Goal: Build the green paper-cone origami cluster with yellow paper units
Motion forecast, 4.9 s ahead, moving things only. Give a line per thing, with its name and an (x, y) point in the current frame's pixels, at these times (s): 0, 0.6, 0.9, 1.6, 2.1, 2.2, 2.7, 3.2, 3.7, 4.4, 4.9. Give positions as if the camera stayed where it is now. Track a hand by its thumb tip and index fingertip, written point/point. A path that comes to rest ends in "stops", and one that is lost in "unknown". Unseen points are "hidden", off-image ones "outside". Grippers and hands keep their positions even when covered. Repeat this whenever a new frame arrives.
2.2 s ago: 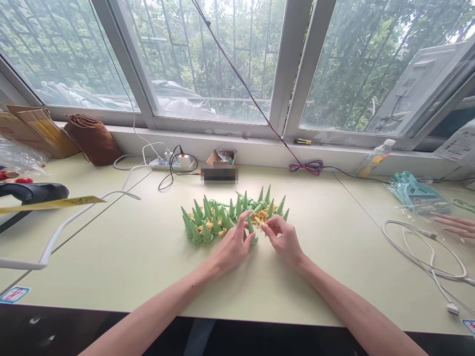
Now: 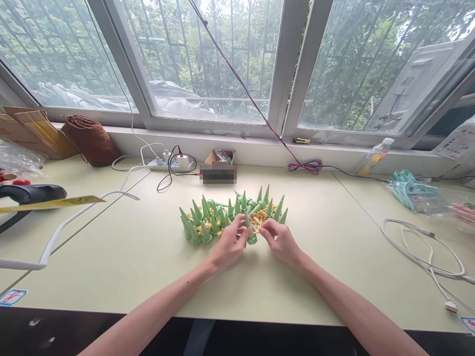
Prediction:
left hand: (253, 227)/(253, 225) (256, 232)/(254, 225) stops
right hand: (260, 228)/(264, 235) (260, 228)/(265, 238) (261, 229)/(265, 238) (258, 231)/(263, 240) (259, 234)/(264, 240) (260, 233)/(265, 241) (260, 234)/(266, 242) (259, 233)/(268, 244) (259, 232)/(267, 243) (258, 233)/(268, 244) (258, 232)/(263, 242)

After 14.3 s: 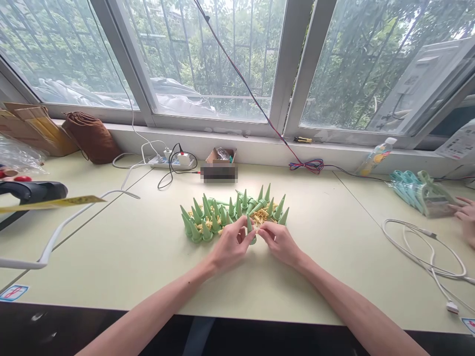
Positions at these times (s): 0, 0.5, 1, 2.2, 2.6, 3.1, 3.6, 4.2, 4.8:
right hand: (260, 230)/(262, 239) (262, 227)/(267, 241) (263, 227)/(264, 238) (262, 228)/(269, 243) (261, 227)/(262, 233) (259, 230)/(258, 232) (261, 228)/(269, 242) (258, 233)/(255, 230) (259, 231)/(266, 243)

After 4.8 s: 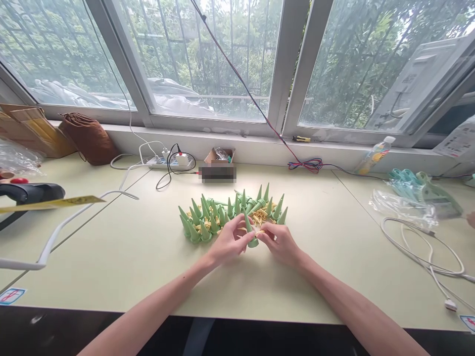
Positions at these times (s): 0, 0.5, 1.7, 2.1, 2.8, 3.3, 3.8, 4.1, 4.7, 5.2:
right hand: (258, 231)/(265, 242) (259, 229)/(271, 241) (259, 230)/(269, 244) (260, 229)/(268, 245) (256, 232)/(254, 227) (256, 233)/(255, 235) (257, 232)/(261, 242) (258, 231)/(267, 243) stops

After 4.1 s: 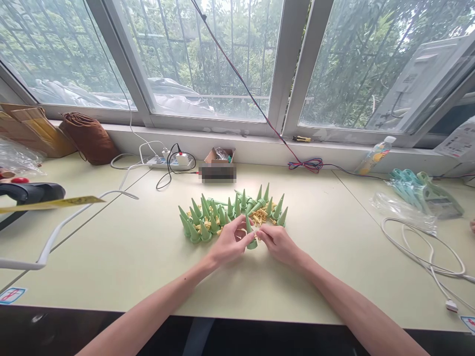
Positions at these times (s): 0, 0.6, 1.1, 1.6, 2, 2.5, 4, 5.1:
left hand: (258, 232)/(254, 229) (258, 232)/(254, 229) (260, 237)/(258, 232) (258, 237)/(257, 235) (257, 239)/(256, 238) (256, 241)/(258, 239) (256, 233)/(256, 230) (257, 233)/(256, 227)

